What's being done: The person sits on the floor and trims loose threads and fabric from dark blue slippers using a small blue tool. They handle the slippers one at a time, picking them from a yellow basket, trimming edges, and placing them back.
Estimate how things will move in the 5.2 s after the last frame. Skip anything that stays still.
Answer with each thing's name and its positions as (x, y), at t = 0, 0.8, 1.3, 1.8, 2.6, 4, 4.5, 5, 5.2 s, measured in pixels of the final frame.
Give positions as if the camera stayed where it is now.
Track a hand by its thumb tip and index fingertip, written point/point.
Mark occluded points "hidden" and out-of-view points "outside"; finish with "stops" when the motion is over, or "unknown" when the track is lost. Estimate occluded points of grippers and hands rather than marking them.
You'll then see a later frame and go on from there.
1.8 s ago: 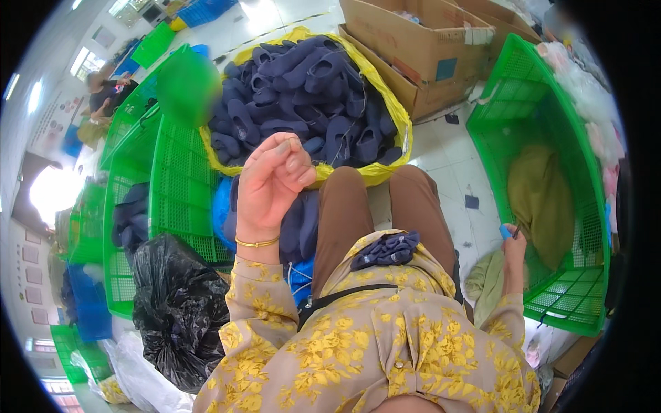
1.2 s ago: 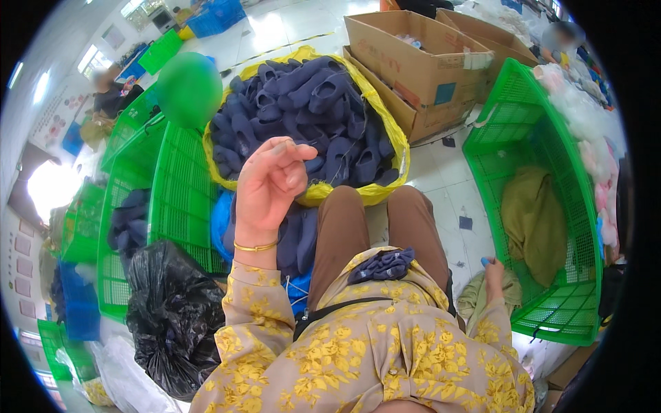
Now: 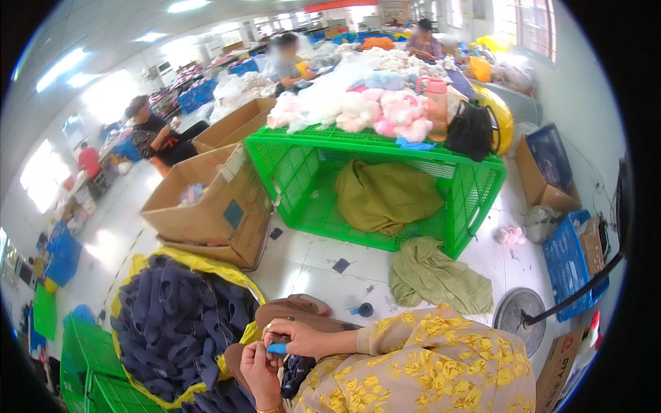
black thread snips: (279, 339) (296, 349) (291, 346) (294, 357) (293, 349) (278, 338) (282, 344) stops
left hand: (258, 344)/(264, 345) (274, 361)/(273, 357) (285, 382)/(285, 379) (277, 374)/(272, 368) (277, 379)/(270, 375) (297, 389)/(298, 380) (272, 365)/(270, 362) (254, 362)/(263, 354) (260, 360)/(263, 355)
right hand: (274, 349)/(270, 345) (285, 361)/(284, 363) (283, 361)/(282, 364) (286, 367)/(283, 367) (286, 363)/(283, 364) (268, 348)/(267, 349) (272, 352)/(269, 355) stops

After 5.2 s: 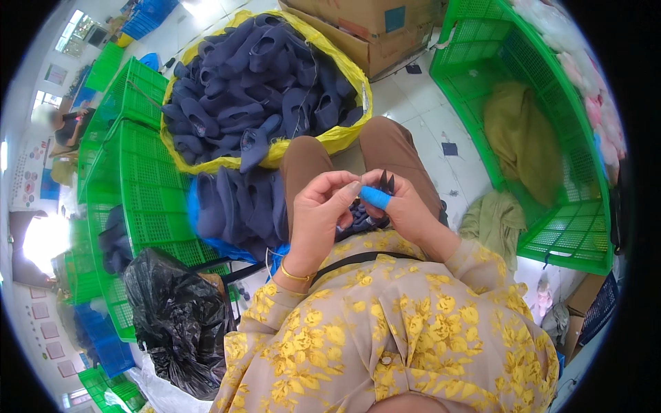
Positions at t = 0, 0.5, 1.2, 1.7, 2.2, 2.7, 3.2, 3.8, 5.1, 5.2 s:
black thread snips: (385, 187) (385, 186) (394, 190) (392, 188) (392, 188) (394, 190) (429, 182) hidden (545, 16) (523, 10)
needle with dark thread: hidden hidden (354, 198) (361, 192) (351, 185) (365, 197) (379, 169) hidden hidden hidden
left hand: (351, 184)/(356, 179) (351, 184)/(354, 183) (330, 177)/(331, 179) (353, 196)/(357, 190) (323, 182)/(329, 180) (356, 188)/(357, 182) (370, 170)/(375, 171) (383, 158)/(380, 156) (450, 88)/(450, 60) (470, 86)/(466, 56)
right hand: (363, 189)/(357, 189) (364, 190)/(360, 192) (370, 192)/(370, 202) (371, 191)/(368, 201) (368, 193)/(365, 201) (374, 200)/(368, 211) (394, 178)/(393, 167) unknown

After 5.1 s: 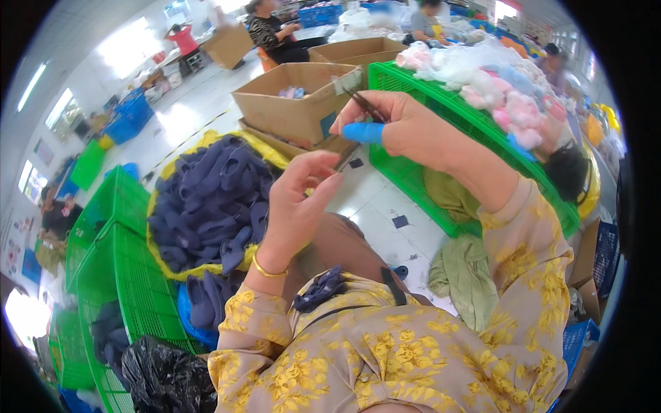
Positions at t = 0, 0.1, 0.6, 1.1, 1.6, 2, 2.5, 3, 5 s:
black thread snips: (367, 107) (349, 117) (337, 117) (330, 119) (330, 131) (331, 137) (352, 118) (338, 140) hidden
left hand: (334, 180)/(332, 163) (338, 175)/(334, 158) (320, 187)/(320, 168) (313, 171)/(327, 166) (315, 169)/(326, 164) (323, 176)/(325, 168) (347, 398)/(362, 395) (319, 180)/(320, 167) (331, 190)/(337, 189)
right hand: (346, 131)/(344, 127) (328, 144)/(326, 140) (314, 141)/(315, 140) (305, 145)/(306, 140) (305, 154)/(308, 154) (310, 160)/(311, 160) (329, 141)/(329, 136) (315, 161)/(316, 161) (570, 81)/(565, 74)

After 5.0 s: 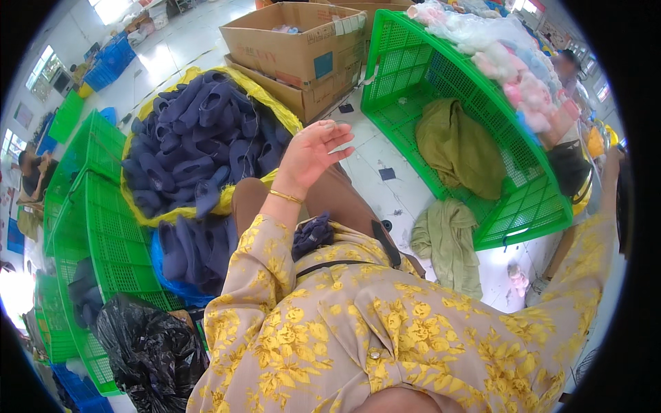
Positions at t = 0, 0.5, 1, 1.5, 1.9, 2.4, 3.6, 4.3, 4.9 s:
black thread snips: hidden (398, 132) (391, 128) (386, 126) (364, 155) (359, 158) (332, 183) (289, 156) (515, 101)
needle with dark thread: hidden (358, 151) (353, 145) (352, 135) (341, 162) (336, 175) (307, 196) (270, 176) hidden
left hand: (326, 126)/(333, 125) (335, 125)/(341, 126) (337, 124)/(346, 123) (330, 140)/(332, 148) (322, 143)/(335, 142) (328, 173)/(330, 169) (306, 204)/(294, 202) (242, 195)/(243, 192) (164, 185)/(165, 183)
right hand: (595, 89)/(591, 81) (379, 163)/(380, 154) (375, 159)/(373, 152) (365, 132)/(363, 134) (345, 161)/(341, 163) (338, 171)/(338, 174) (314, 195)/(314, 194) (277, 165)/(278, 164) (511, 85)/(511, 86)

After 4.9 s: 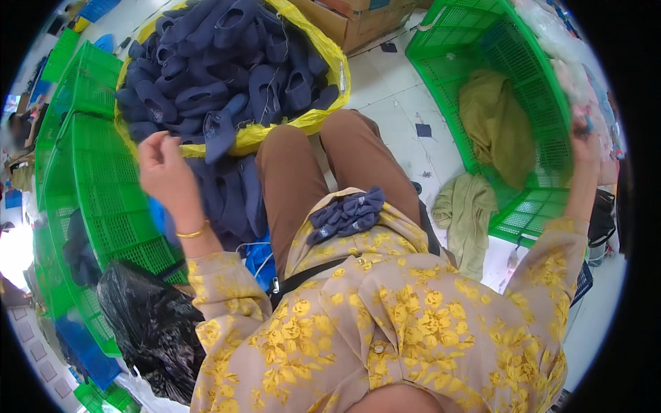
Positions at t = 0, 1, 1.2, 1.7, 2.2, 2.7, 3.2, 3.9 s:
black thread snips: (581, 129) (403, 202) (412, 184) (418, 180) (440, 163) (403, 196) (415, 188) (415, 201)
dark blue slipper: (176, 208) (176, 208) (176, 208) (176, 208) (168, 202) (298, 165) (312, 172) (312, 173)
small navy fabric bow: hidden hidden hidden hidden hidden hidden (378, 195) (360, 177)
left hand: (164, 138)/(166, 134) (334, 218)/(327, 212) (353, 224)/(334, 206) (338, 212)/(333, 194) (175, 202)/(174, 208) (325, 177)/(319, 156) (341, 176)/(328, 170) (356, 180)/(354, 168)
right hand: (584, 112)/(584, 114) (389, 211)/(393, 200) (392, 198)/(398, 196) (401, 192)/(406, 190) (423, 167)/(424, 167) (385, 203)/(389, 193) (391, 197)/(391, 192) (394, 198)/(385, 180)

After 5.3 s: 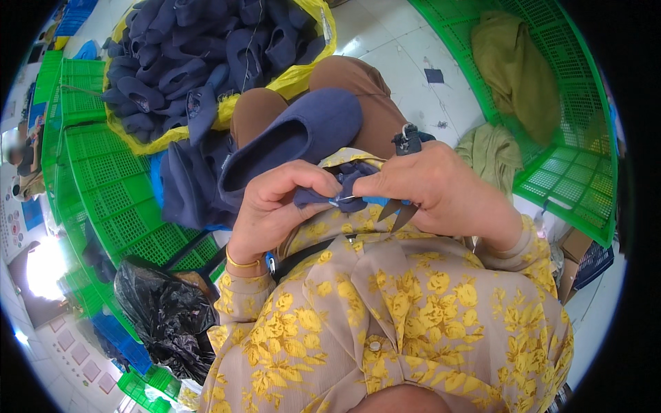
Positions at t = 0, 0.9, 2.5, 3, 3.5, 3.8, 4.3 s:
black thread snips: (401, 202) (402, 227) (395, 209) (393, 180) (390, 155) (389, 143) (360, 131)
small navy fabric bow: (333, 199) (351, 234) (340, 192) (294, 159) (317, 130) (341, 132) (324, 123)
needle with dark thread: (350, 197) (358, 233) (347, 194) hidden hidden hidden hidden
left hand: (325, 208)/(331, 193) (350, 237)/(353, 222) (346, 189)/(345, 184) (282, 155)/(288, 155) (306, 129)/(307, 141) (322, 128)/(325, 140) (307, 141)/(313, 136)
right hand: (398, 200)/(360, 189) (395, 235)/(362, 229) (373, 203)/(365, 196) unknown

